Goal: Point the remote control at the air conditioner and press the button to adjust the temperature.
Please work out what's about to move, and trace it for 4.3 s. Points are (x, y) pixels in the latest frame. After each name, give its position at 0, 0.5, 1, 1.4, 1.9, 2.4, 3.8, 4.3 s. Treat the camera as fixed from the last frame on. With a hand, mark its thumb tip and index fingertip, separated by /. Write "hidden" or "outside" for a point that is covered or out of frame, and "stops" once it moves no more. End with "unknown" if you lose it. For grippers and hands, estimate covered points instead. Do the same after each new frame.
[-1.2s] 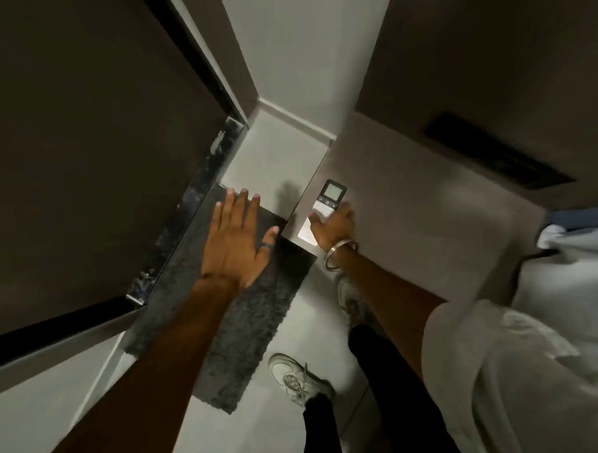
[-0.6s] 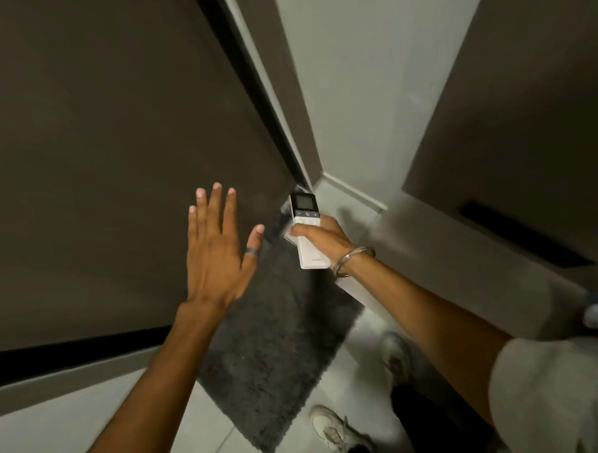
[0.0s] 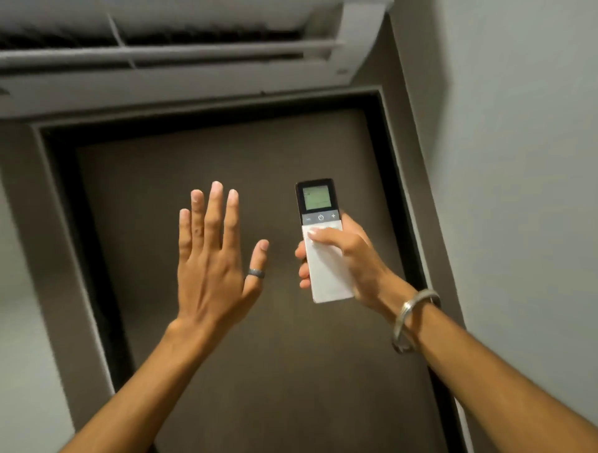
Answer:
white air conditioner remote control: (324, 241) (271, 177) (269, 178) (269, 175) (270, 184) (277, 191) stops
left hand: (259, 241)/(224, 195) (204, 186)/(151, 124) (199, 182)/(142, 119) (196, 187)/(138, 127) (199, 193)/(143, 131) (200, 196)/(146, 134) (207, 189)/(151, 127) (203, 198)/(149, 138)
right hand: (309, 236)/(309, 229) (261, 158)/(243, 174) (253, 161)/(257, 139) (254, 155)/(252, 143) (254, 166)/(254, 149) (267, 177)/(257, 178) (252, 155)/(262, 169) (252, 162)/(259, 174)

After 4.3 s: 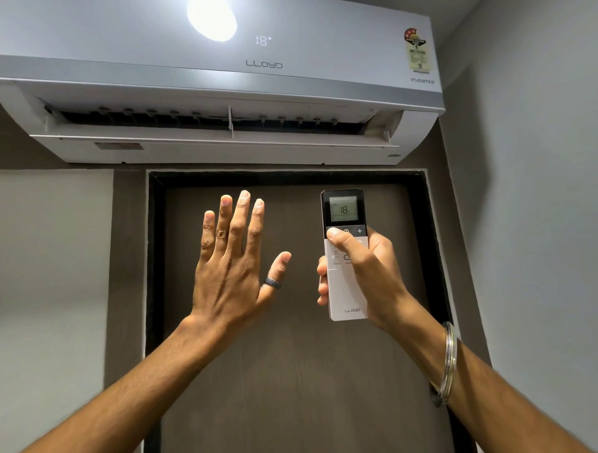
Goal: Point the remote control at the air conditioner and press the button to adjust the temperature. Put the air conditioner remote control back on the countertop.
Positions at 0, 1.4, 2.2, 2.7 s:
white air conditioner remote control: (348, 255) (342, 257) outside outside
left hand: (282, 251)/(252, 201) (270, 250)/(241, 199) outside/(331, 410) outside
right hand: (331, 231)/(330, 239) (324, 231)/(327, 240) outside outside

